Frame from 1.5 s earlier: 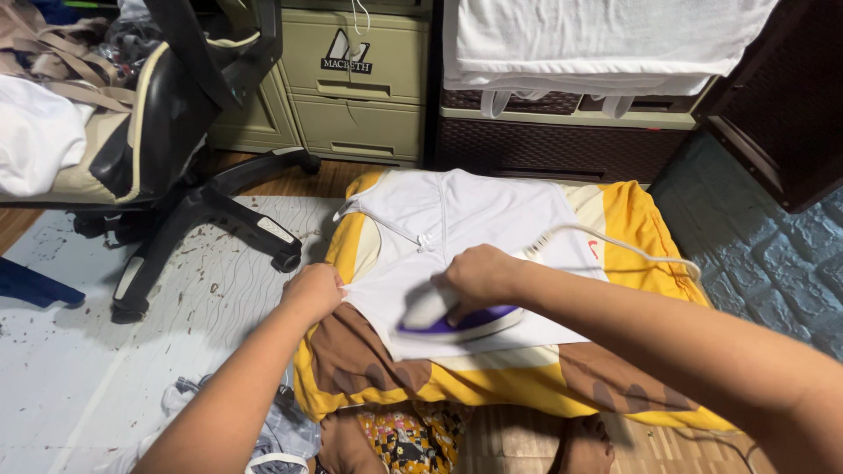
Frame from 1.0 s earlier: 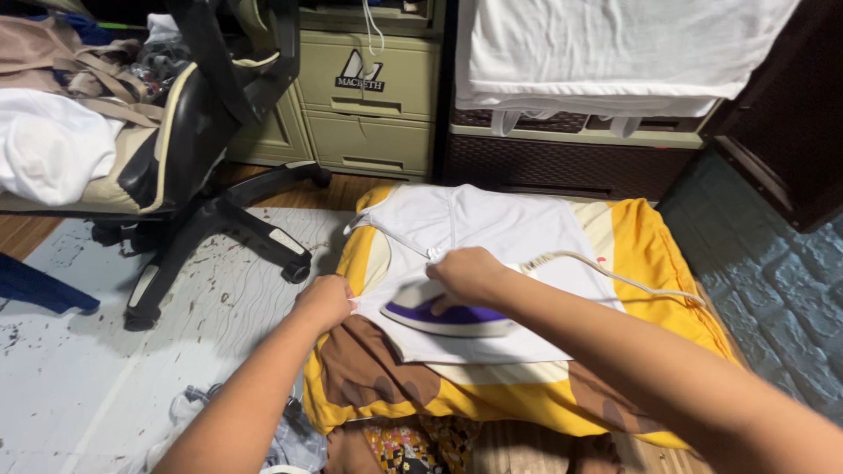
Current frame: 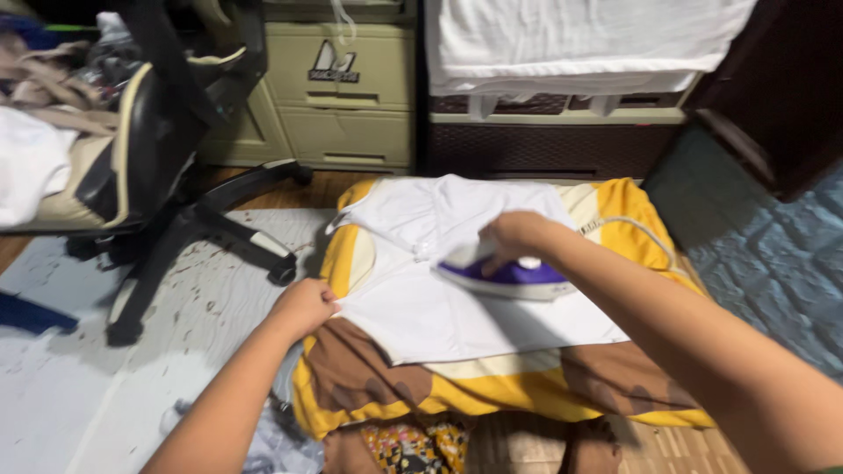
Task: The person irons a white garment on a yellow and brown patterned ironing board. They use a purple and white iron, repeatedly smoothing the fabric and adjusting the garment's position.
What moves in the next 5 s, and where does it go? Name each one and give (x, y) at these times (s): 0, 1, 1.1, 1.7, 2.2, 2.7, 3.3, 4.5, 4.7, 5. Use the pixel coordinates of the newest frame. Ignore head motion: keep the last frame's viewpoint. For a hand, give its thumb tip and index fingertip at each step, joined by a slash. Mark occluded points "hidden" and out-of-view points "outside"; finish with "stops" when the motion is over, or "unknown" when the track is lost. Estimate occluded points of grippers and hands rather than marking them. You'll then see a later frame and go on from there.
purple and white iron: (511, 273) (524, 264) (521, 265) (577, 271) (593, 285) (614, 325) (602, 317) (529, 293) (543, 334) (543, 280)
left hand: (339, 308)/(330, 303) (437, 354)/(422, 302) (434, 355)/(419, 301) (439, 358)/(422, 301) (440, 362)/(420, 305) (424, 349)/(419, 303) (403, 342)/(395, 300) (400, 346)/(388, 304) stops
right hand: (487, 281)/(485, 249) (496, 248)/(511, 223) (496, 255)/(503, 229) (549, 232)/(575, 216) (565, 245)/(587, 233) (578, 282)/(599, 266) (569, 294)/(578, 261) (506, 292)/(506, 262) (540, 338)/(509, 304) (514, 267)/(529, 241)

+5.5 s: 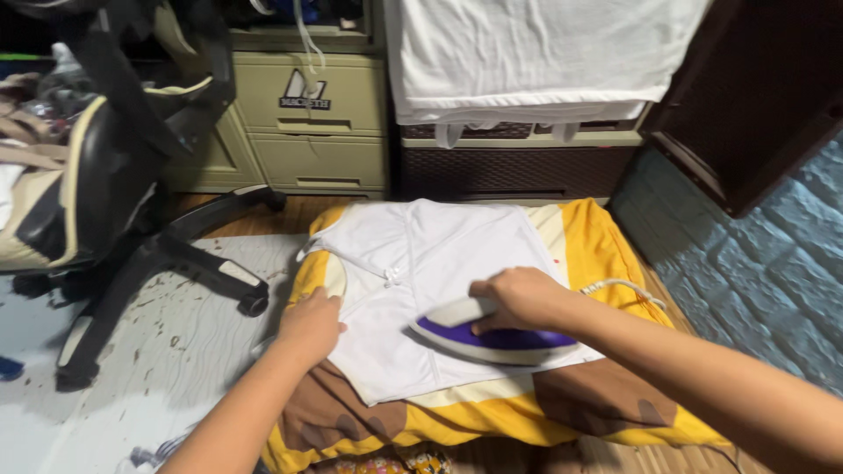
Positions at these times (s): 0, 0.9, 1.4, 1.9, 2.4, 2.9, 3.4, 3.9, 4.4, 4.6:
purple and white iron: (498, 333) (463, 309) (441, 286) (419, 282) (412, 285) (393, 299) (418, 328) (423, 337) (409, 322) (426, 306)
white camisole top: (450, 298) (445, 290) (452, 288) (445, 282) stops
left hand: (345, 327)/(337, 308) (387, 290)/(377, 284) (350, 311)/(341, 293) (327, 320)/(322, 301) (308, 327)/(310, 309) (308, 330)/(309, 311) stops
right hand: (479, 336)/(473, 299) (473, 316)/(445, 284) (414, 304)/(416, 265) (382, 303)/(392, 261) (376, 309)/(383, 266) (356, 324)/(360, 281) (413, 348)/(390, 315) (425, 358)/(400, 323) (397, 340)/(382, 298) (405, 324)/(402, 282)

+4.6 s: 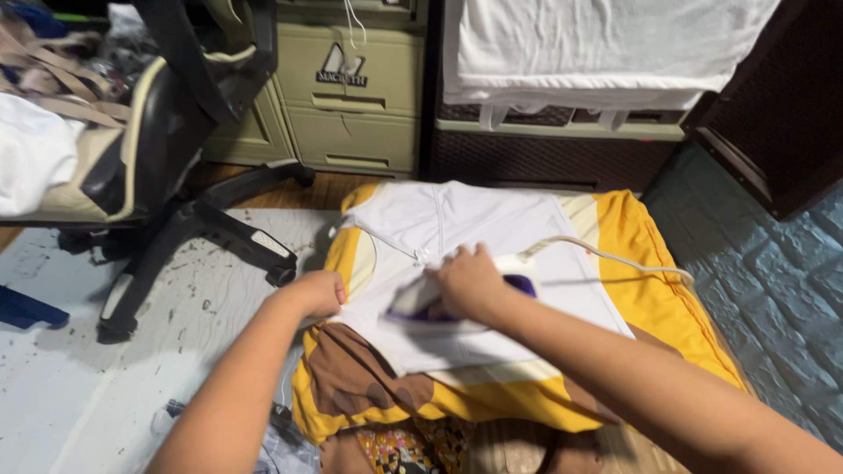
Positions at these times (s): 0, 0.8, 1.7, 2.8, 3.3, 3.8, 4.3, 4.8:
purple and white iron: (457, 298) (560, 304) (570, 328) (597, 287) (602, 293) (563, 273) (537, 273) (521, 272)
left hand: (335, 314)/(340, 301) (332, 306)/(338, 296) (420, 365)/(402, 304) stops
right hand: (436, 314)/(434, 272) (535, 309)/(540, 273) (548, 336)/(546, 296) (566, 253)/(601, 246) (567, 266)/(600, 252) (529, 256)/(554, 232) (507, 262)/(529, 238) (496, 268)/(511, 240)

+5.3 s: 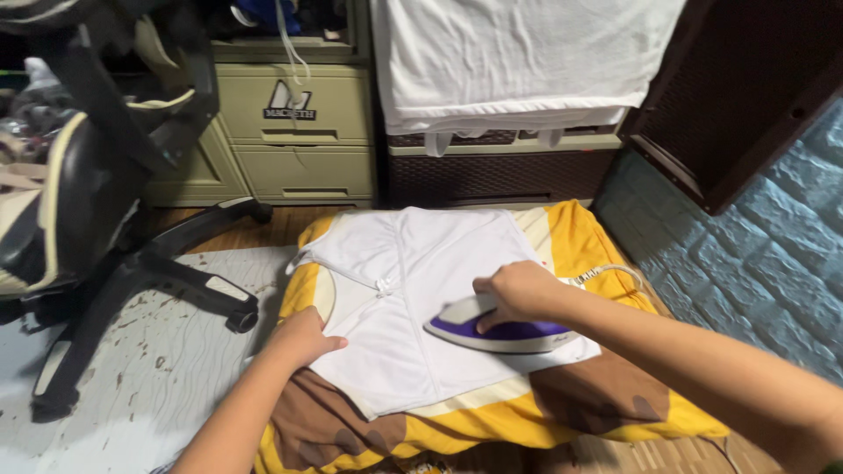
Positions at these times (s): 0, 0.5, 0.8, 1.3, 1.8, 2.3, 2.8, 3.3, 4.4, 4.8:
purple and white iron: (503, 327) (451, 287) (407, 302) (386, 324) (385, 326) (427, 370) (429, 360) (455, 354) (523, 334) (557, 293)
left hand: (342, 345)/(317, 332) (334, 337)/(317, 333) (319, 339)/(313, 339) (309, 345)/(311, 322) (308, 345)/(306, 325) (310, 344)/(308, 331) (309, 345)/(308, 334) (306, 347)/(305, 337) (332, 342)/(315, 358) (334, 343)/(318, 359)
right hand: (480, 337)/(480, 296) (440, 300)/(438, 260) (397, 318)/(396, 282) (378, 341)/(373, 305) (374, 344)/(370, 305) (428, 395)/(417, 355) (420, 382)/(405, 341) (446, 374)/(424, 334) (505, 347)/(494, 303) (523, 261)/(554, 245)

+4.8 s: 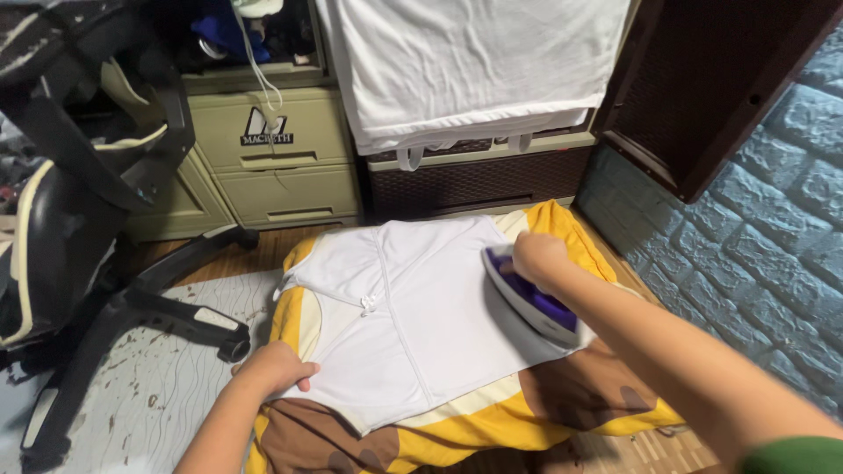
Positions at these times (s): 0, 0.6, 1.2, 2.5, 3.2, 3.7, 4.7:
purple and white iron: (536, 298) (541, 303) (549, 316) (465, 294) (483, 308) (562, 337) (435, 326)
left hand: (316, 370)/(301, 389) (309, 369)/(295, 387) (326, 360)/(302, 361) (336, 383)/(296, 368) (331, 385)/(293, 374) (330, 386)/(293, 379) (312, 378)/(294, 376)
right hand: (500, 270)/(529, 250) (504, 274)/(530, 265) (509, 291)/(535, 270) (439, 298)/(449, 266) (453, 314)/(456, 275) (548, 348)/(540, 314) (419, 334)/(421, 296)

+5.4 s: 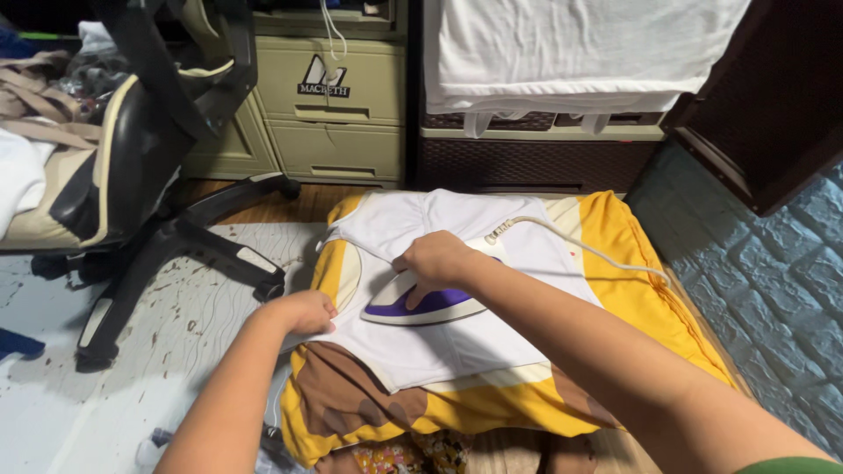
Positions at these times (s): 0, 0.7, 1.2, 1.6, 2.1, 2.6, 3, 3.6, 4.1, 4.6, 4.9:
purple and white iron: (428, 296) (412, 309) (438, 339) (450, 333) (428, 299) (414, 304) (497, 303) (543, 264) (587, 300) (546, 330) (539, 309)
right hand: (412, 310)/(400, 273) (399, 324)/(389, 290) (443, 361)/(417, 324) (441, 352)/(430, 313) (411, 313)/(403, 273) (405, 319)/(394, 282) (490, 319)/(479, 279) (514, 259)/(522, 224) (553, 297)/(560, 263) (533, 348)/(503, 313) (508, 307)/(514, 270)

